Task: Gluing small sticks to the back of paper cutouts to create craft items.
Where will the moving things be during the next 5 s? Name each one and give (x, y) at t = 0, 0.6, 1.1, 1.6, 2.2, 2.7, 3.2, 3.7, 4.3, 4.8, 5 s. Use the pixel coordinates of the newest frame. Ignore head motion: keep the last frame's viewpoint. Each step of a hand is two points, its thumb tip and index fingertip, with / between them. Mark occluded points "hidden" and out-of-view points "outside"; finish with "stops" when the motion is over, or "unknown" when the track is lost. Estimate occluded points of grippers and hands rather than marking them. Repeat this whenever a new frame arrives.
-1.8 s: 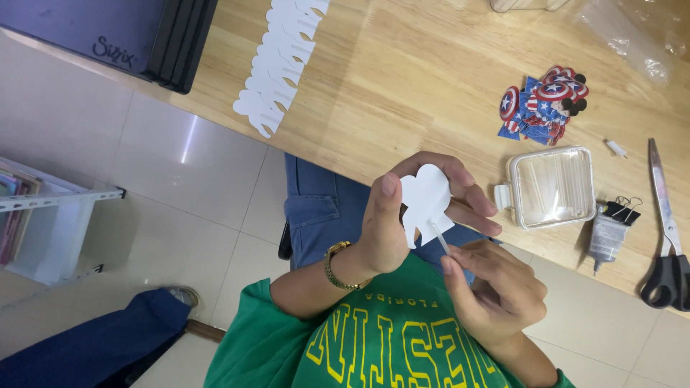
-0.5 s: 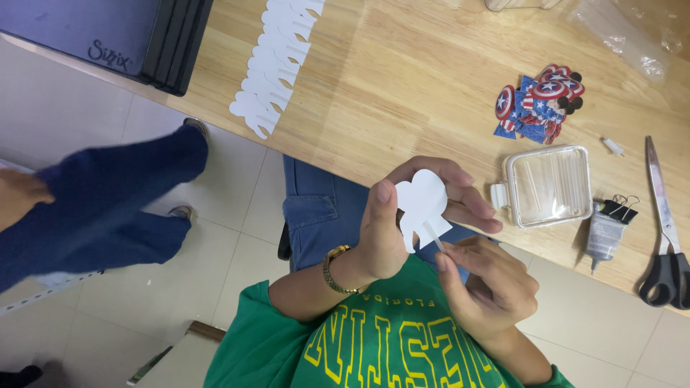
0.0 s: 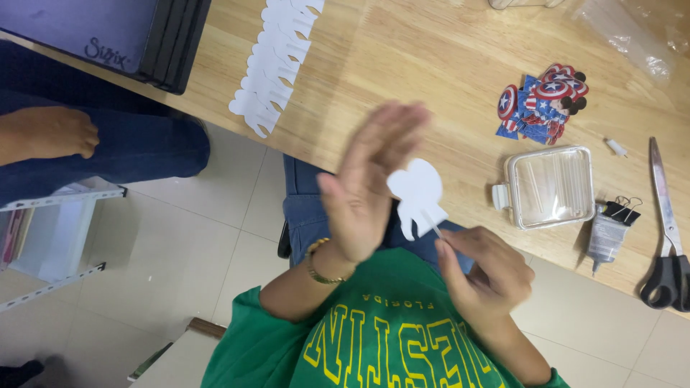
paper character cutout: (417, 196) (379, 154) (381, 152) (381, 152) (382, 154) (386, 161) (380, 174) (379, 181) (388, 187) stops
small clear plastic stick: (436, 228) (397, 172) (396, 168) (399, 168) (399, 168) (402, 173) (402, 180) (401, 186) (409, 191) (411, 192) (405, 191)
left hand: (319, 181)/(392, 110) (372, 167)/(377, 155) (374, 163)/(383, 156) (374, 164)/(389, 156) (378, 168)/(390, 160) (391, 192)/(386, 134) (372, 187)/(386, 135) (363, 187)/(389, 146) (371, 190)/(399, 162) stops
right hand: (436, 236)/(441, 234) (408, 175)/(416, 165) (401, 168)/(403, 165) (403, 167)/(404, 166) (403, 168)/(406, 167) (405, 172)/(408, 169) (406, 196)/(416, 175) (405, 204)/(410, 175) (410, 200)/(417, 178) (411, 204)/(417, 178) (401, 214)/(405, 178)

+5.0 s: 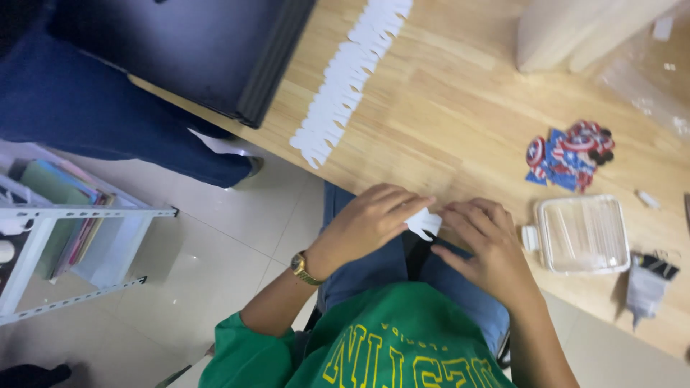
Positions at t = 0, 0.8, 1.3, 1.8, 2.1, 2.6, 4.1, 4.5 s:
paper character cutout: (422, 222) (416, 231) (414, 232) (428, 182) outside outside outside hidden
small clear plastic stick: (439, 225) (442, 229) (441, 230) (456, 192) (455, 5) outside hidden hidden
left hand: (409, 223)/(432, 198) (410, 225)/(433, 199) (407, 229)/(431, 201) (376, 214)/(362, 167) (409, 217)/(409, 199) (410, 208)/(409, 205) (495, 206)/(511, 204) (577, 232)/(584, 242)
right hand: (434, 247)/(440, 214) (440, 238)/(439, 215) (437, 242)/(437, 217) (452, 202)/(460, 174) (449, 26)/outside outside outside (649, 290)/(670, 301)

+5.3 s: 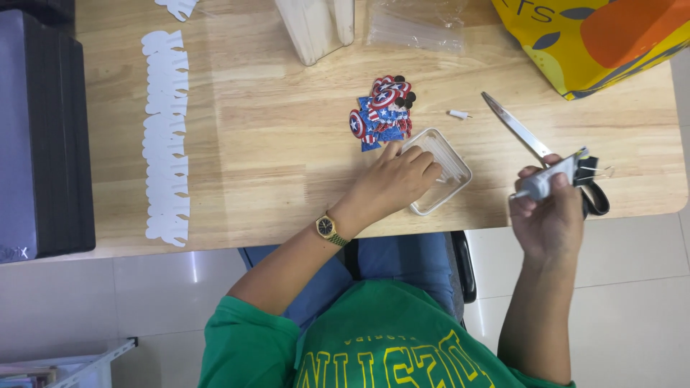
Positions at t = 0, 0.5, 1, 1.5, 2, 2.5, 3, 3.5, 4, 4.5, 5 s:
glue tube with black binder clip: (552, 178) (487, 190) (429, 237) (424, 257) (419, 264) (413, 268) (413, 271) (413, 274) (415, 276) (414, 282) (409, 297)
small clear plastic stick: hidden (390, 174) (356, 266) (360, 300) (365, 307) (365, 314) stops
left hand: (422, 164)/(423, 178) (389, 175)/(401, 168) (353, 264)/(367, 256) (358, 301)/(372, 292) (363, 306)/(377, 296) (363, 315)/(377, 305) (364, 315)/(376, 305) (363, 318)/(376, 308) stops
right hand: (559, 178)/(550, 162) (517, 164)/(474, 177) (460, 209)/(417, 223) (445, 252)/(425, 237) (437, 255)/(424, 244) (429, 259)/(423, 244) (428, 264)/(421, 250) (432, 268)/(429, 247) (434, 273)/(429, 251) (436, 281)/(435, 256) (425, 305)/(416, 274)

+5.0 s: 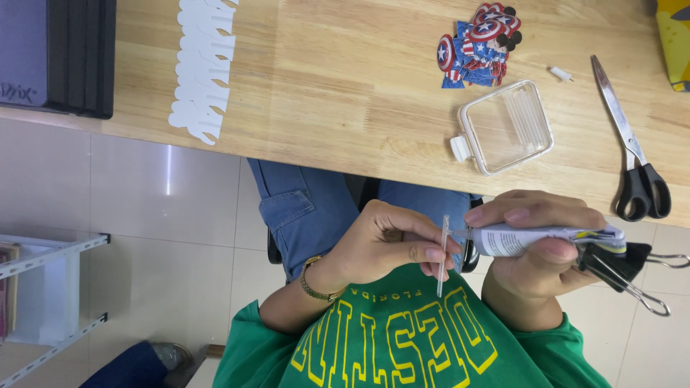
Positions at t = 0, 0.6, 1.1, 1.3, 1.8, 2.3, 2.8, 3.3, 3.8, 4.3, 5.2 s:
glue tube with black binder clip: (528, 239) (524, 245) (511, 161) (672, 91) (588, 144) stops
small clear plastic stick: (443, 255) (444, 253) (434, 240) (407, 217) (413, 140) (473, 144) (513, 151) (522, 156) (549, 139) (514, 134) (445, 184)
paper character cutout: hidden hidden hidden hidden hidden hidden hidden (499, 31) (496, 9) (423, 104) (359, 144)
left hand: (443, 257)/(456, 248) (443, 254)/(455, 246) (432, 239)/(446, 231) (409, 214)/(422, 209) (412, 137)/(419, 133) (493, 137)/(499, 133) (493, 47)/(503, 2) (482, 57)/(486, 23) (486, 27)/(477, 14) (423, 106)/(416, 65) (358, 179)/(380, 108)
right hand: (565, 250)/(528, 218) (559, 257)/(511, 223) (510, 151)/(501, 147) outside/(670, 79) (584, 142)/(613, 144) (470, 160)/(448, 166) (509, 161)/(496, 162) (522, 167)/(507, 170) (538, 151)/(525, 150) (489, 158)/(474, 159) (426, 214)/(415, 208)

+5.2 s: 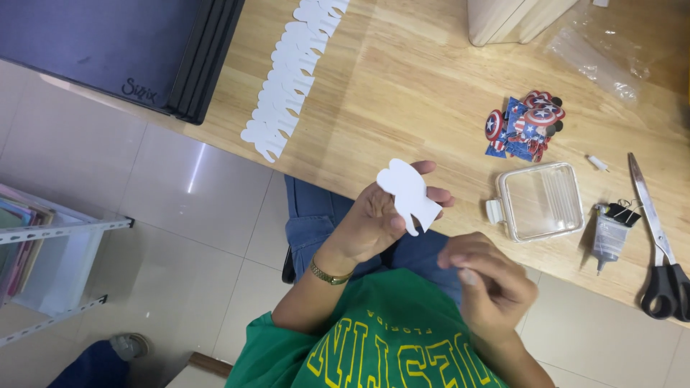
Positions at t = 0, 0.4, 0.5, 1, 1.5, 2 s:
small clear plastic stick: (477, 244) (444, 259) (442, 259) (431, 255) stops
paper character cutout: (409, 194) (400, 223) (402, 223) (398, 229) stops
left hand: (404, 224)/(430, 167) (393, 258)/(426, 200) (394, 259)/(427, 200) (390, 266)/(425, 208) stops
right hand: (458, 267)/(448, 260) (456, 267)/(462, 258) (452, 266)/(459, 259) (446, 265)/(453, 260) stops

